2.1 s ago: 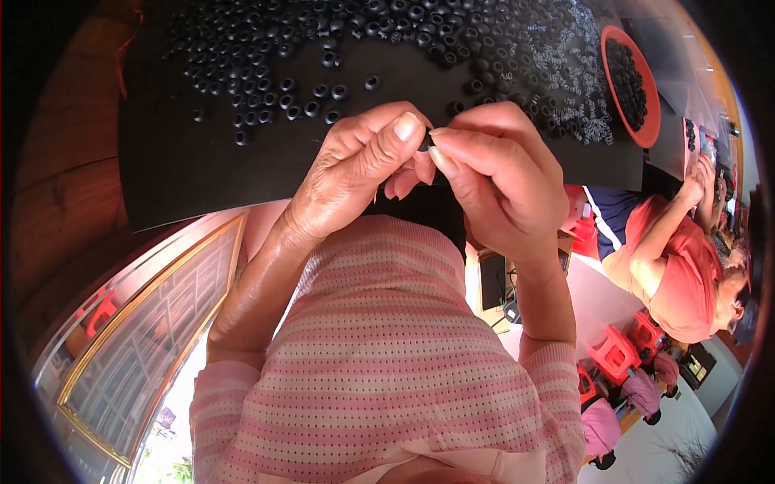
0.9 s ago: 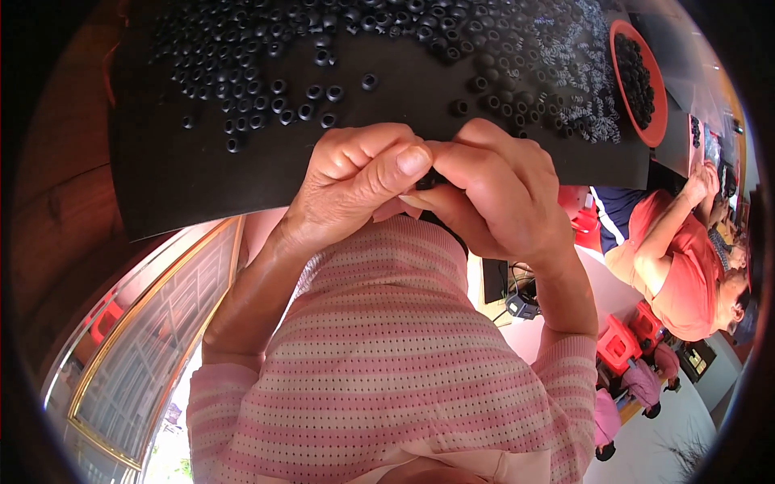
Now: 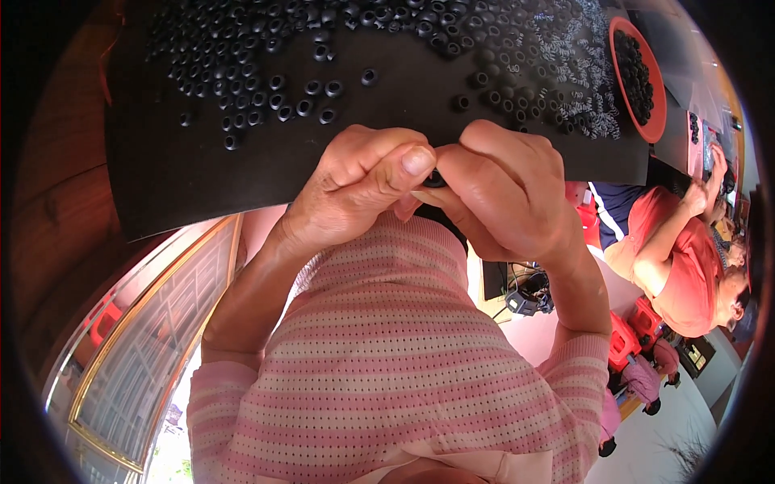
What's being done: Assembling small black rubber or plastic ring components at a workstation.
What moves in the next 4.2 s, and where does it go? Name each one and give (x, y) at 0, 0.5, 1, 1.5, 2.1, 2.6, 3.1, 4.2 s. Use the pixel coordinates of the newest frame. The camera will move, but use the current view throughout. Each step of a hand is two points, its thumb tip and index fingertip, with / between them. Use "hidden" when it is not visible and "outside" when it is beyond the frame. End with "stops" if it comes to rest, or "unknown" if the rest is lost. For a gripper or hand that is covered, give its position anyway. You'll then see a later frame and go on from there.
black hollow plastic bead: hidden hidden hidden (534, 115) (428, 121) (421, 117) (401, 115) (418, 140)
left hand: (428, 138)/(417, 191) (407, 144)/(400, 196) (438, 165)/(413, 197) (441, 168)/(416, 199) (418, 125)/(427, 139) (409, 128)/(434, 106) (383, 110)/(421, 103) (409, 135)/(427, 138)
right hand: (424, 191)/(440, 159) (642, 88)/(649, 82) (564, 98)/(566, 91) (541, 127)/(540, 111) (440, 141)/(446, 114) (449, 148)/(440, 109) (430, 162)/(417, 131) (584, 42)/(583, 32)

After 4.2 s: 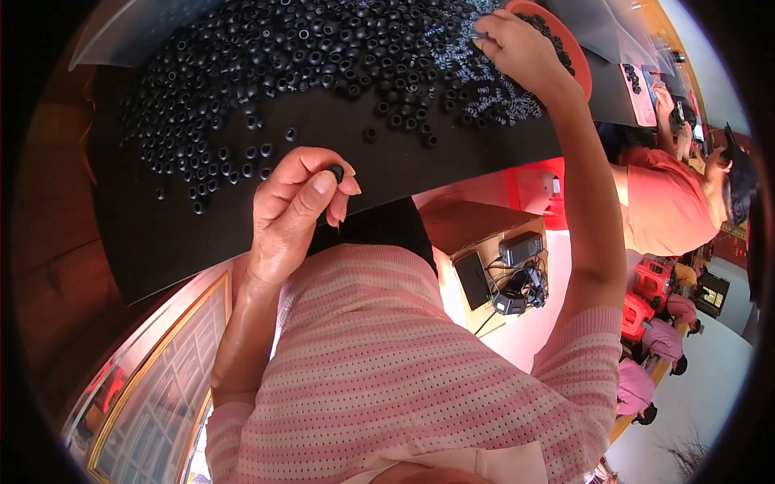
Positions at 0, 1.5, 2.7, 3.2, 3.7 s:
black hollow plastic bead: (334, 173) (330, 178) hidden (287, 157) hidden
left hand: (324, 171)/(343, 169) (321, 176)/(340, 174) (275, 161)/(304, 150) (269, 153)/(301, 155) (253, 165)/(278, 144)
right hand: (487, 38)/(484, 28) (499, 19)/(500, 23) (295, 155)/(300, 149) (304, 147)/(311, 146) (295, 181)/(299, 169)

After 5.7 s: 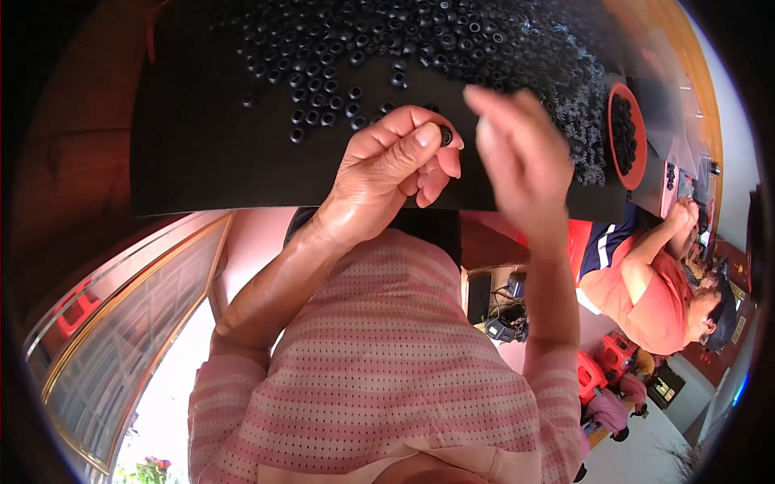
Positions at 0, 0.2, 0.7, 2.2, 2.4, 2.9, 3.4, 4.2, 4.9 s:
black hollow plastic bead: (443, 136) (444, 136) (444, 138) (469, 165) (472, 168) (481, 169) (481, 174) (485, 184) (482, 185)
small black plastic plunger: hidden hidden hidden (490, 176) (486, 175) (489, 177) (488, 182) (491, 193) (480, 200)
left hand: (423, 121)/(451, 131) (426, 120)/(452, 129) (423, 123)/(452, 129) (461, 146)/(471, 168) (467, 148)/(472, 172) (475, 148)/(479, 172) (476, 153)/(475, 182) (483, 168)/(480, 189) (480, 173)/(473, 196)
right hand: (481, 119)/(474, 91) (449, 64)/(445, 54) (433, 66)/(444, 68) (485, 179)/(495, 163) (485, 182)/(494, 166) (481, 186)/(494, 163) (485, 187)/(498, 172) (483, 197)/(500, 184) (471, 201)/(490, 160)

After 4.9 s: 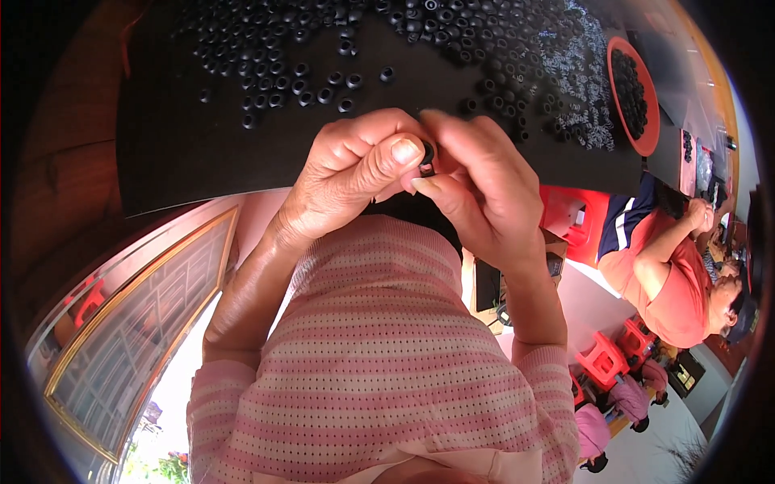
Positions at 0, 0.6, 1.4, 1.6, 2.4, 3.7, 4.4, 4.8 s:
black hollow plastic bead: (426, 152) (430, 177) (416, 174) (424, 177) hidden hidden hidden hidden
black hollow plastic bead: hidden hidden hidden hidden hidden (561, 73) (417, 109) (409, 131)
left hand: (415, 137)/(422, 167) (428, 152)/(414, 190) (411, 132)/(394, 186) (421, 136)/(398, 192) (446, 160)/(422, 191) (430, 135)/(436, 160) (387, 100)/(424, 108) (389, 117)/(423, 126)
right hand: (417, 174)/(432, 121) (414, 189)/(426, 158) (408, 185)/(439, 167) (412, 188)/(433, 168) (644, 99)/(647, 97) (558, 79)/(567, 66) (426, 121)/(424, 95) (427, 129)/(414, 108)

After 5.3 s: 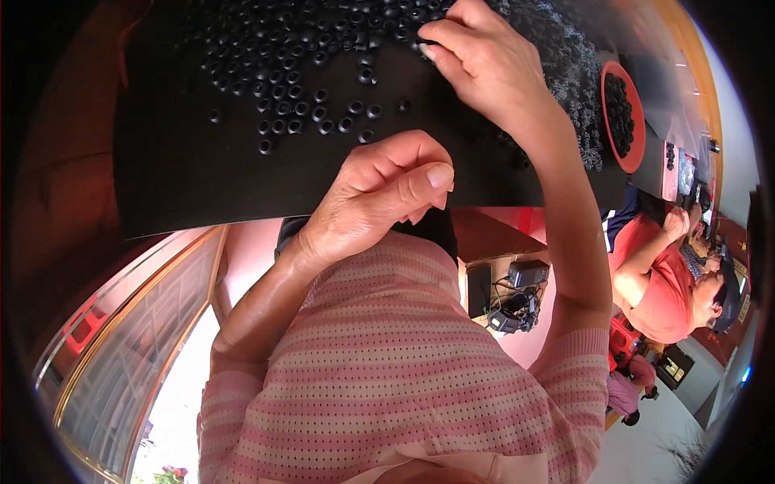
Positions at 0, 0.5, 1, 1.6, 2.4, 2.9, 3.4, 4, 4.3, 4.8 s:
black hollow plastic bead: hidden hidden hidden (435, 159) (431, 161) (445, 179) (449, 192) (455, 196) stops
small black plastic plunger: hidden hidden hidden (452, 93) (461, 163) (464, 185) (462, 198) (462, 203) (452, 212) (452, 208)
left hand: (443, 164)/(448, 181) (445, 166)/(450, 182) (446, 170)/(448, 186) (419, 139)/(440, 161) (418, 141)/(438, 158) (433, 155)/(453, 182) (445, 186)/(450, 196) (454, 182)/(452, 206) (440, 184)/(434, 210) (454, 174)/(436, 213)
right hand: (442, 51)/(439, 39) (461, 56)/(456, 50) (450, 66)/(456, 61) (459, 104)/(445, 82) (471, 165)/(472, 151) (459, 191)/(470, 175) (455, 204)/(470, 182) (453, 215)/(471, 192) (437, 223)/(447, 174) (434, 208)/(449, 170)

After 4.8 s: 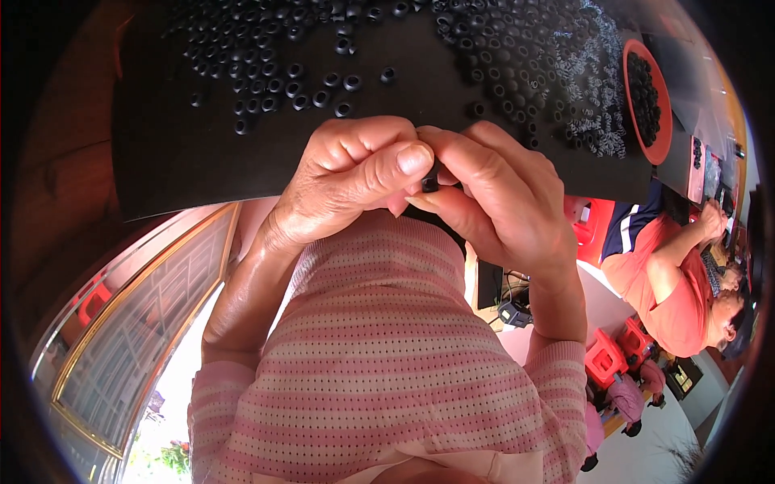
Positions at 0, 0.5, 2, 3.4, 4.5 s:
black hollow plastic bead: (431, 173) (444, 196) hidden hidden hidden
black hollow plastic bead: hidden hidden (575, 35) (382, 139) (396, 152)
left hand: (423, 142)/(411, 191) (442, 170)/(398, 214) (423, 169)/(405, 202) (349, 120)/(400, 119) (380, 134)/(410, 162)
right hand: (414, 186)/(426, 141) (426, 199)/(446, 185) (573, 42)/(572, 25) (432, 170)/(418, 114) (615, 54)/(615, 52)

